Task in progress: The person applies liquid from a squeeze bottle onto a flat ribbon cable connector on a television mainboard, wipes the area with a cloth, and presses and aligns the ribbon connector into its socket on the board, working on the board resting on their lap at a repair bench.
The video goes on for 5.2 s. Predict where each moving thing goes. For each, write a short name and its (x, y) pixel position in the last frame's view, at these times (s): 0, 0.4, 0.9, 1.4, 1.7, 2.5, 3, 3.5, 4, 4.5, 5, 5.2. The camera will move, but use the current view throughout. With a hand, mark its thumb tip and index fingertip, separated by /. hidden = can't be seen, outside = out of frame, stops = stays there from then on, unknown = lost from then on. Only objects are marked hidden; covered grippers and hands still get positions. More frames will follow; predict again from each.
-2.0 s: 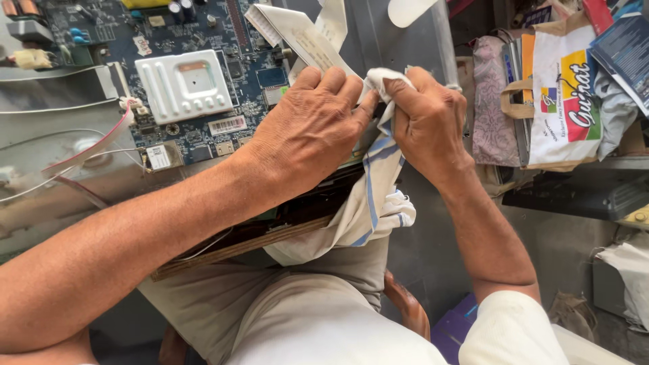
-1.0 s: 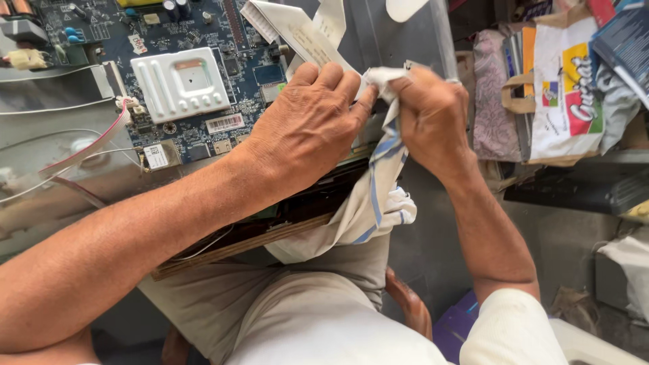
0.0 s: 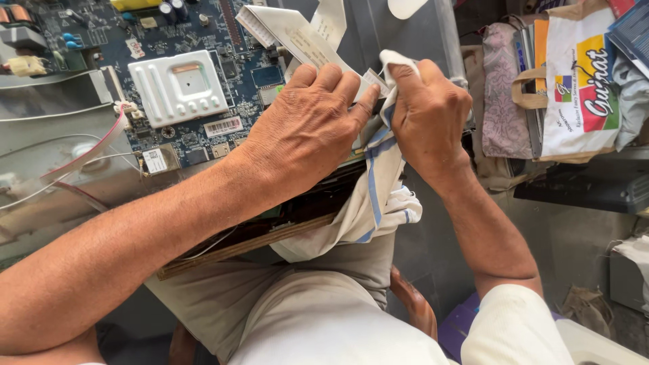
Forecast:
white cloth with blue stripes: (377, 190) (380, 191) (379, 192) (378, 192) (379, 194) (385, 195) (374, 206) (366, 209) (372, 206) (371, 208) (376, 197) (380, 200)
folded white ribbon cable: (307, 46) (306, 46) (303, 46) (303, 46) (301, 47) (292, 51) (288, 54) (289, 54) (287, 53) (285, 53) (280, 54) (280, 56)
left hand: (343, 124)/(370, 81) (340, 125)/(366, 82) (340, 125)/(365, 83) (339, 125)/(363, 82) (336, 127)/(362, 85) (343, 146)/(351, 87) (334, 138)/(353, 84) (336, 129)/(353, 84) (335, 137)/(351, 86) (333, 140)/(350, 85) (318, 132)/(345, 93) (316, 136)/(345, 98)
right hand: (406, 83)/(392, 69) (400, 92)/(383, 80) (396, 86)/(383, 75) (406, 84)/(389, 72) (405, 91)/(389, 79) (450, 96)/(435, 77) (392, 95)/(391, 88) (385, 98)/(385, 90) (397, 111)/(385, 93) (396, 108)/(385, 91) (410, 99)/(401, 91) (412, 104)/(401, 93)

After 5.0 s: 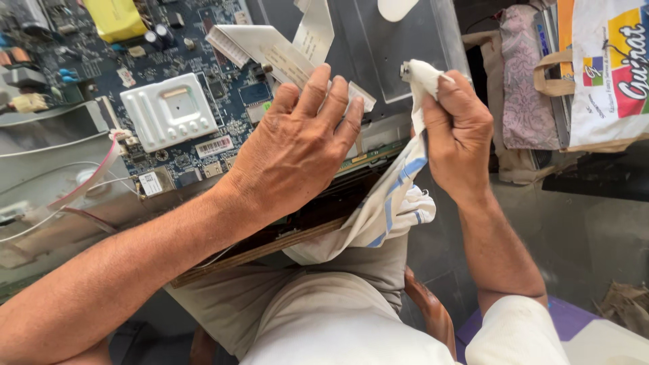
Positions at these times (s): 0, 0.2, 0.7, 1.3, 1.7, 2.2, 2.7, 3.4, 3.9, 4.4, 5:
white cloth with blue stripes: (390, 198) (394, 201) (394, 206) (392, 213) (391, 212) (395, 208) (391, 214) (390, 205) (384, 197) (381, 201) (380, 207)
folded white ribbon cable: (286, 60) (286, 62) (283, 59) (280, 58) (285, 59) (306, 89) (309, 73) (287, 72) (314, 89) (304, 88) (305, 86)
left hand: (328, 135)/(353, 94) (326, 139)/(353, 99) (336, 125)/(343, 108) (310, 126)/(332, 84) (337, 119)/(336, 104) (305, 54)/(311, 19) (297, 64)/(310, 25) (252, 52)/(261, 40) (275, 73)/(291, 59) (371, 151)/(372, 99) (373, 142)/(373, 93)
right hand: (422, 95)/(411, 88) (423, 101)/(411, 90) (414, 99)/(414, 81) (405, 103)/(406, 85) (401, 99)/(404, 79) (415, 98)/(417, 88) (396, 116)/(404, 100) (406, 90)/(405, 77) (390, 75)/(385, 58) (380, 81)/(372, 62) (385, 66)/(376, 52)

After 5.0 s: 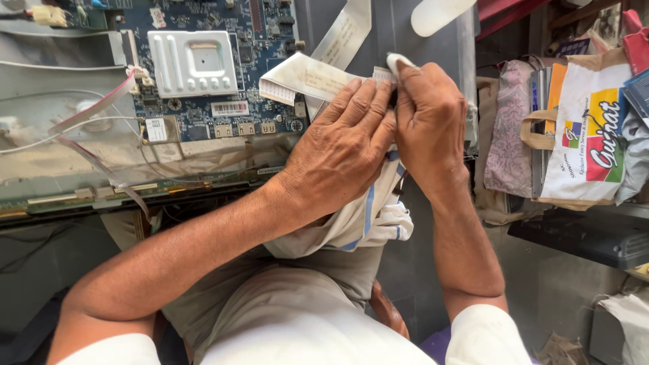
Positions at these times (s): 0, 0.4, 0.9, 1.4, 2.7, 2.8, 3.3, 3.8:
left hand: (378, 149)/(389, 102) (383, 151)/(388, 103) (382, 150)/(390, 103) (380, 153)/(389, 107) (381, 152)/(383, 120) (382, 157)/(387, 115) (387, 165)/(381, 103) (384, 163)/(381, 101)
right hand: (404, 80)/(399, 65) (402, 91)/(395, 72) (403, 87)/(395, 71) (404, 82)/(397, 68) (417, 79)/(409, 56) (428, 79)/(421, 56) (405, 101)/(397, 82) (408, 98)/(399, 81)

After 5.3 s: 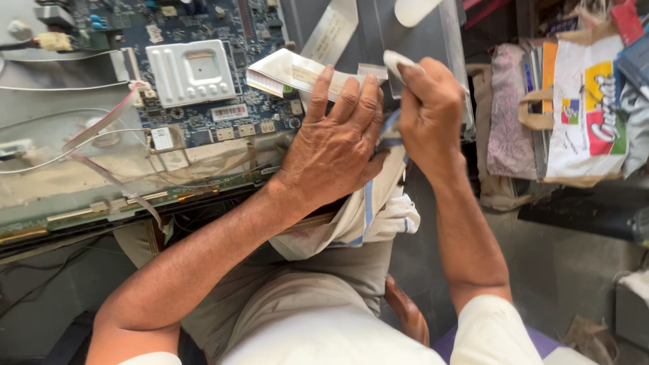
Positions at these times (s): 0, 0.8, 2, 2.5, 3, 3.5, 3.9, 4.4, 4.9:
white cloth with blue stripes: (377, 205) (375, 203) (377, 199) (384, 198) (382, 196) (380, 200) (375, 199) (379, 211) (387, 217)
folded white ribbon cable: (312, 75) (316, 81) (326, 75) (316, 78) (315, 77) (315, 74) (308, 78) hidden hidden
left hand: (381, 154)/(373, 93) (380, 142)/(377, 115) (376, 149)/(379, 118) (379, 149)/(369, 122) (375, 149)/(366, 126) (372, 148)/(366, 120) (384, 135)/(383, 104) (313, 213)/(311, 194) (308, 174)/(322, 150)
right hand: (401, 81)/(390, 67) (401, 81)/(391, 63) (415, 69)/(406, 54) (407, 84)/(397, 69) (396, 79)/(385, 64) (393, 79)/(380, 63) (429, 70)/(434, 87) (456, 91)/(443, 83) (460, 115)/(448, 114)

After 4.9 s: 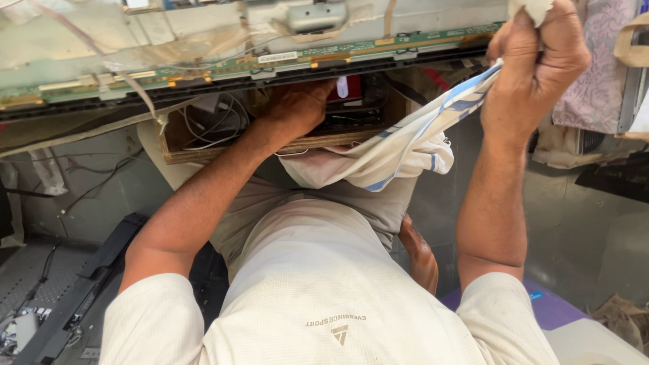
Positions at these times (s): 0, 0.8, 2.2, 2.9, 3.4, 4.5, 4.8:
white cloth with blue stripes: (408, 144) (408, 148) (403, 118) (410, 113) (408, 110) stops
wooden drawer: (279, 124) (279, 124) (279, 124) (259, 152) (268, 130) (278, 109) (278, 109)
left hand: (327, 91)/(347, 65) (323, 95)/(348, 67) (328, 98)/(321, 58) (287, 165)/(289, 155) (314, 141)/(299, 127) outside outside
right hand: (525, 13)/(509, 11) (516, 23)/(500, 22) outside outside outside outside outside

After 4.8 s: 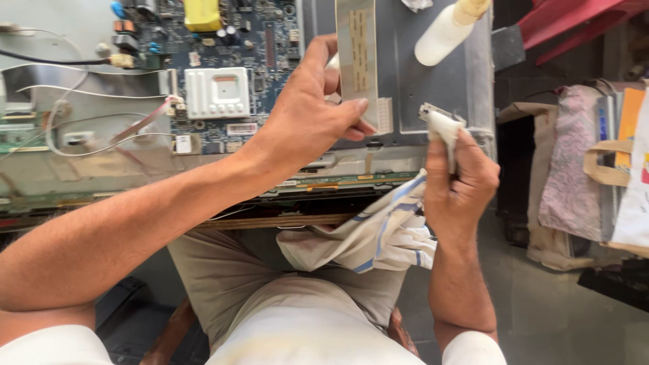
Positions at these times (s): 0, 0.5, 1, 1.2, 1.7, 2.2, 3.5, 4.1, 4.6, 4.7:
white cloth with blue stripes: (385, 228) (371, 234) (368, 229) (370, 231) (376, 230) (385, 222) (416, 224) stops
folded white ribbon cable: (358, 56) (359, 55) (350, 61) (355, 55) (358, 52) (361, 50) (363, 44) (370, 52) stops
white squeeze bottle with yellowish nozzle: (447, 32) (447, 32) (447, 32) (447, 32) (447, 32) (447, 32) (480, 83) (467, 87) stops
left hand: (362, 103)/(349, 46) (365, 109)/(345, 5) (352, 141)/(374, 116) (360, 132)/(384, 110) (358, 119)/(371, 105) (360, 124)/(374, 106) (360, 110)/(381, 95) stops
right hand: (434, 139)/(438, 127) (396, 153)/(386, 130) (406, 159)/(393, 131) (410, 155)/(398, 127) (419, 146)/(414, 117) (434, 139)/(428, 123) (497, 99)/(509, 69) (487, 106)/(483, 76) (481, 102)/(483, 72) (482, 102)/(484, 72)

